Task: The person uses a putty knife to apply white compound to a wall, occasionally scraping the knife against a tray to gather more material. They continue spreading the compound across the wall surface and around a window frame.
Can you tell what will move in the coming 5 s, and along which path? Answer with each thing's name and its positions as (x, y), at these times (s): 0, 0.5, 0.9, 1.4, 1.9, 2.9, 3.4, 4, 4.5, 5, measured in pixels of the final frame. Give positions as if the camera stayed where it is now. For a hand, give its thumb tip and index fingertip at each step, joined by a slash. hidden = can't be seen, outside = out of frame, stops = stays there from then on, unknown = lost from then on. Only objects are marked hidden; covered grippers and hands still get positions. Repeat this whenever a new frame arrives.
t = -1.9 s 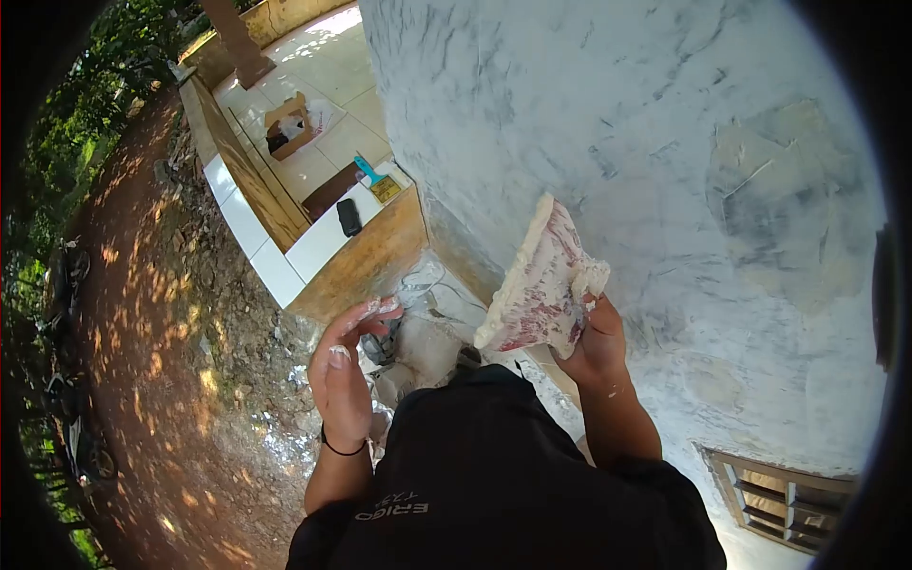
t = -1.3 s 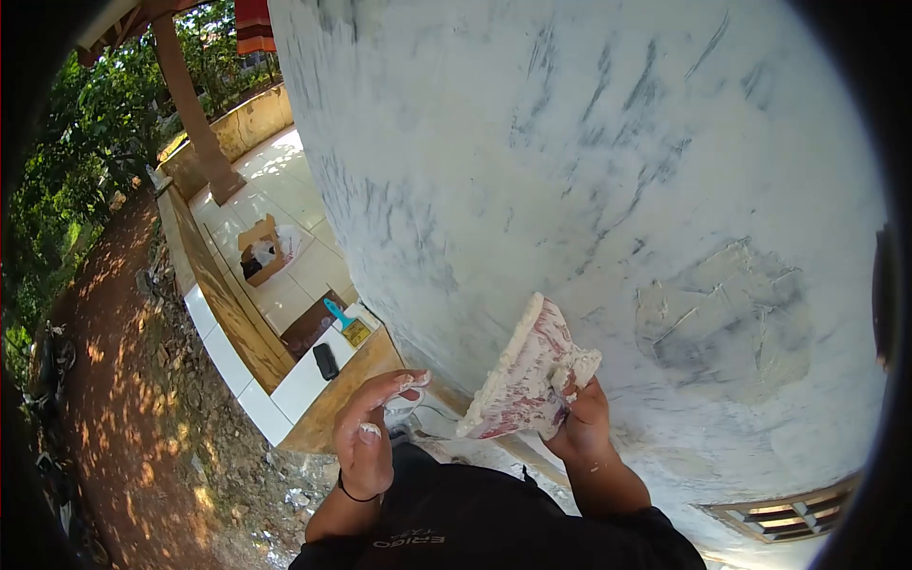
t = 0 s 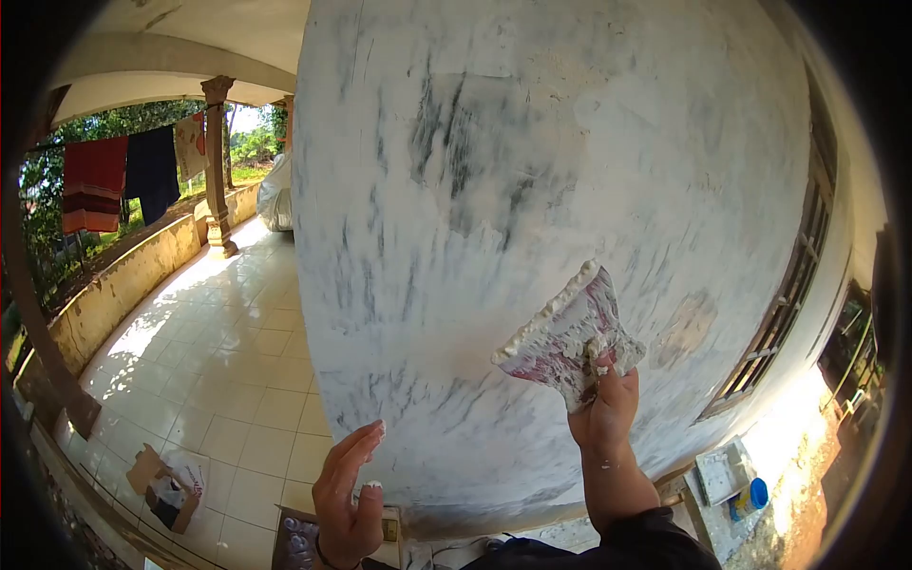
red putty knife caked with white compound: (573, 336) (607, 251) (638, 98) (639, 61) (669, 66) (611, 9) outside outside outside outside
left hand: (375, 483)/(378, 435) (387, 440)/(386, 379) (473, 348)/(475, 280) (538, 312)/(527, 244) (634, 172)/(637, 114) (527, 132)/(532, 82) unknown
right hand: (599, 352)/(598, 327) (638, 267)/(627, 245) (659, 104)/(646, 104) (673, 57)/(656, 58) (694, 63)/(678, 64) (632, 5)/(625, 15) outside (500, 15)/outside (491, 7)/outside (498, 16)/outside

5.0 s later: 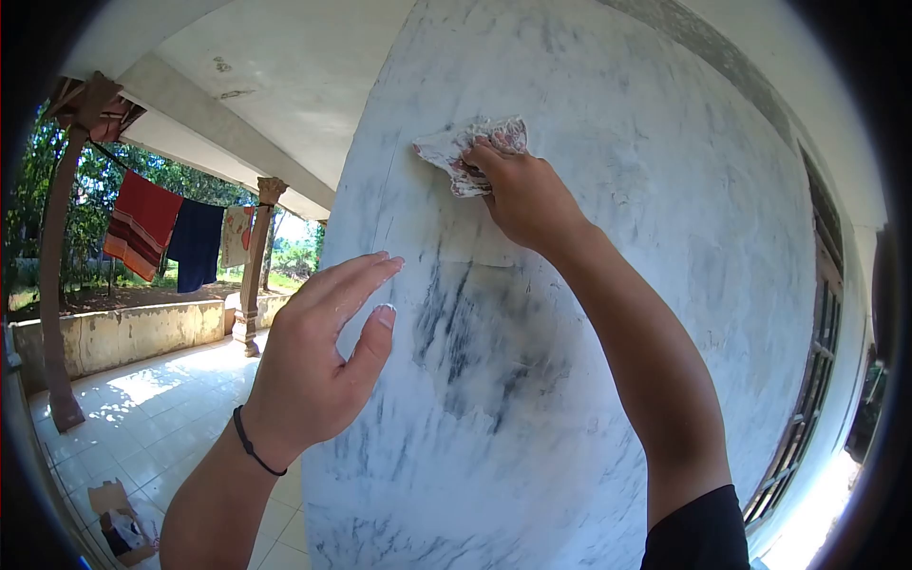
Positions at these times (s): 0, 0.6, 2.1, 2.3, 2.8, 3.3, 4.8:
red putty knife caked with white compound: (469, 152) (523, 216) (484, 135) (485, 133) (483, 148) (469, 163) (469, 131)
left hand: (386, 316)/(396, 269) (582, 350)/(572, 282) (398, 256)/(405, 217) (395, 256)/(406, 215) (359, 257)/(377, 210) (354, 275)/(374, 230) (370, 232)/(388, 201)
right hand: (495, 184)/(478, 162) (528, 243)/(517, 233) (486, 160)/(497, 142) (481, 163)/(492, 132) (488, 179)/(490, 140) (488, 207)/(486, 169) (473, 158)/(478, 129)

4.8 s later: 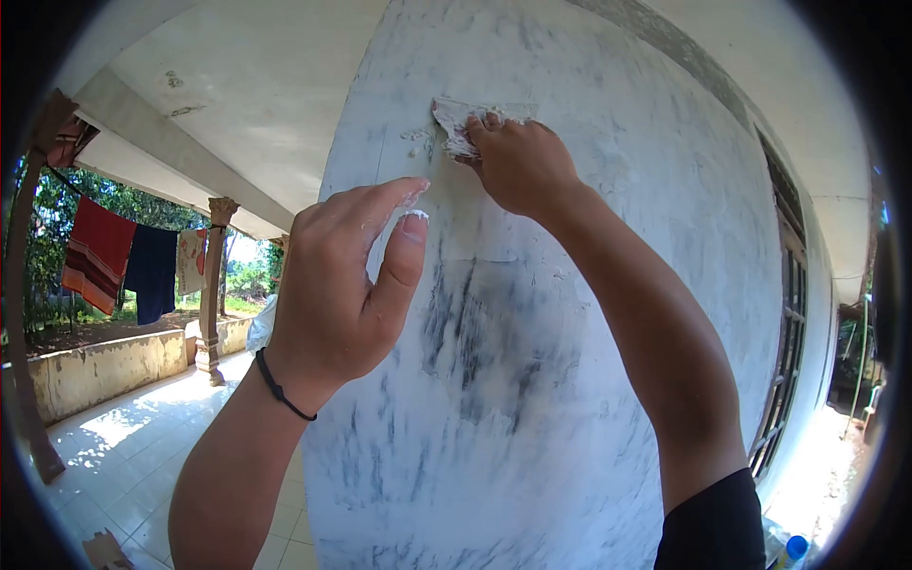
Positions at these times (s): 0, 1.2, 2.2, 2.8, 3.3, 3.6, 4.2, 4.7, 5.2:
red putty knife caked with white compound: (466, 125) (448, 120) (406, 180) (453, 147) (473, 125) (550, 142) (561, 134) (570, 127) (439, 149)
left hand: (415, 222)/(419, 190) (367, 231)/(379, 210) (288, 279)/(318, 225) (312, 265)/(332, 220) (331, 232)/(365, 182) (332, 238)/(364, 194) (210, 181)/(278, 134) (327, 196)/(376, 165) (255, 168)/(327, 132)
right hand: (472, 152)/(473, 124) (488, 142)/(474, 124) (432, 197)/(431, 184) (488, 180)/(485, 187) (484, 102)/(506, 121) (570, 119)/(591, 130) (375, 122)/(375, 124) (587, 104)/(599, 113) (396, 163)/(390, 170)

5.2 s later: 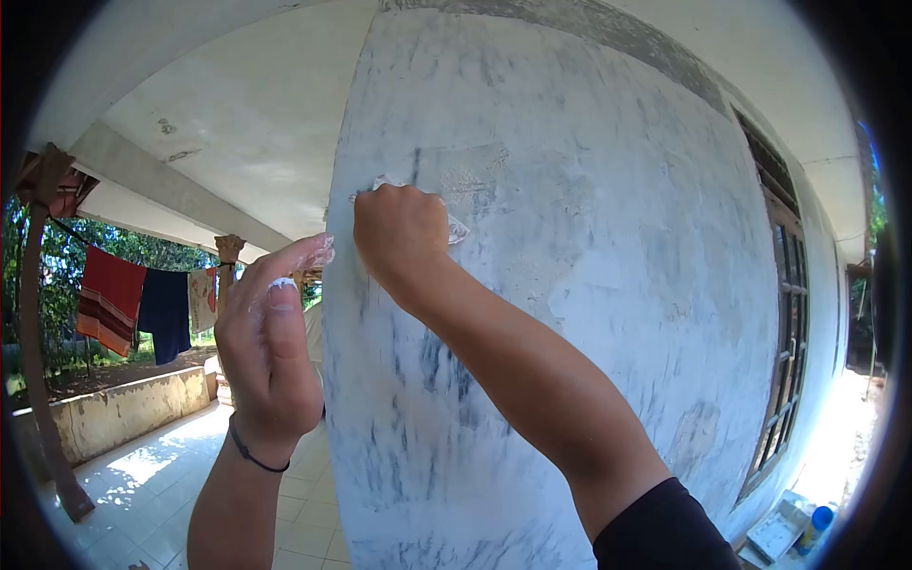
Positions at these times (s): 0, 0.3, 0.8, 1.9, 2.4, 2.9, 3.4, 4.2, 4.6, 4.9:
red putty knife caked with white compound: (413, 209) (448, 168) (440, 269) (439, 199) (454, 287) (395, 200) (390, 216) (405, 282) (484, 167) (528, 197)
left hand: (284, 287)/(322, 245) (307, 292)/(342, 246) (304, 299)/(341, 246) (366, 229)/(393, 200) (352, 247)/(383, 219) (302, 238)/(340, 210) (314, 199)/(345, 178) (259, 218)/(304, 194) (302, 226)/(339, 201) (329, 249)/(363, 223)
right hand: (380, 227)/(377, 233) (477, 179)/(474, 191) (477, 273)/(484, 273) (466, 214)/(460, 211) (456, 319)/(456, 307) (420, 203)/(423, 204) (416, 229)/(421, 233) (414, 270)/(434, 271) (503, 136)/(505, 153) (542, 177)/(554, 187)

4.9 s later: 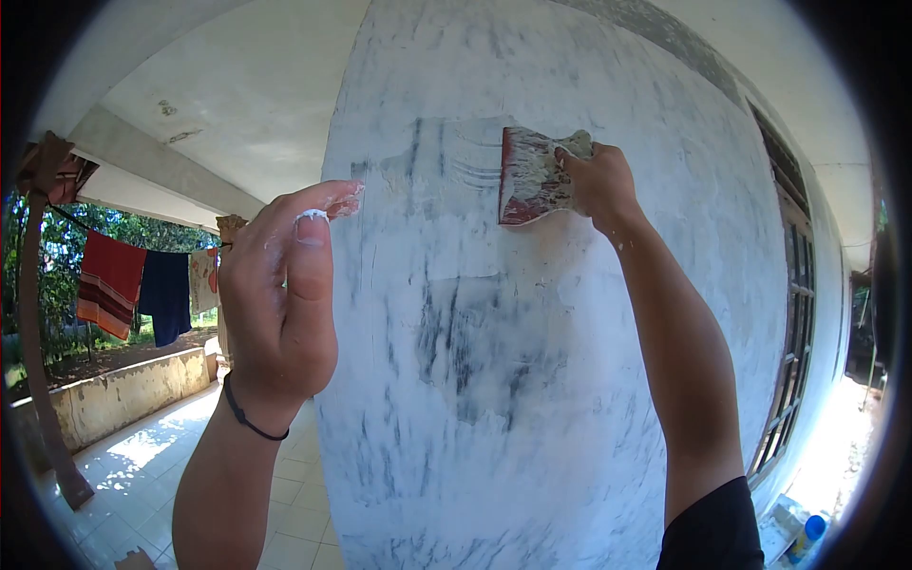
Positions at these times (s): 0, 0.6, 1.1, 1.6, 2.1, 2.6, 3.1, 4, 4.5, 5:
red putty knife caked with white compound: (539, 174) (485, 170) (444, 140) (428, 311) (414, 213) (353, 383) (365, 376) (442, 60) (427, 138) (420, 171)
left hand: (300, 222)/(347, 193) (296, 244)/(341, 208) (280, 250)/(327, 211) (273, 239)/(322, 201) (237, 267)/(280, 223) (203, 277)/(257, 243) (225, 289)/(279, 242) (208, 295)/(250, 238) (221, 326)/(260, 258) (229, 336)/(266, 281)
right hand: (555, 153)/(567, 165) (483, 204)/(475, 181) (480, 162)/(460, 142) (440, 342)/(432, 317) (403, 250)/(403, 224) (367, 424)/(358, 392) (392, 402)/(380, 374) (453, 73)/(460, 64) (427, 169)/(428, 144) (422, 211)/(423, 180)

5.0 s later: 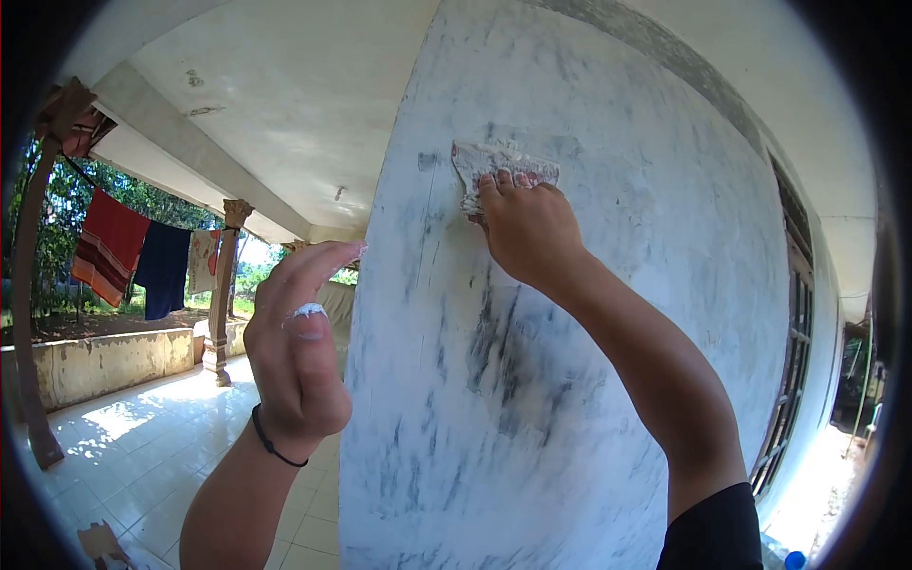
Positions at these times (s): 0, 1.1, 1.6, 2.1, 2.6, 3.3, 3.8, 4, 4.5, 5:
red putty knife caked with white compound: (496, 174) (568, 80) (477, 145) (473, 230) (517, 181) (521, 161) (504, 163) (527, 135) (477, 194) (595, 183)
left hand: (306, 309)/(348, 252) (293, 293)/(343, 216) (275, 273)/(346, 193) (425, 247)/(454, 186) (370, 275)/(411, 193) unknown
right hand: (493, 214)/(495, 184) (583, 96)/(585, 100) (507, 164)/(496, 151) (461, 265)/(460, 258) (515, 215)/(504, 207) (512, 196)/(511, 166) (521, 197)/(517, 178) (548, 162)/(530, 142) (499, 235)/(500, 228) (621, 165)/(630, 179)

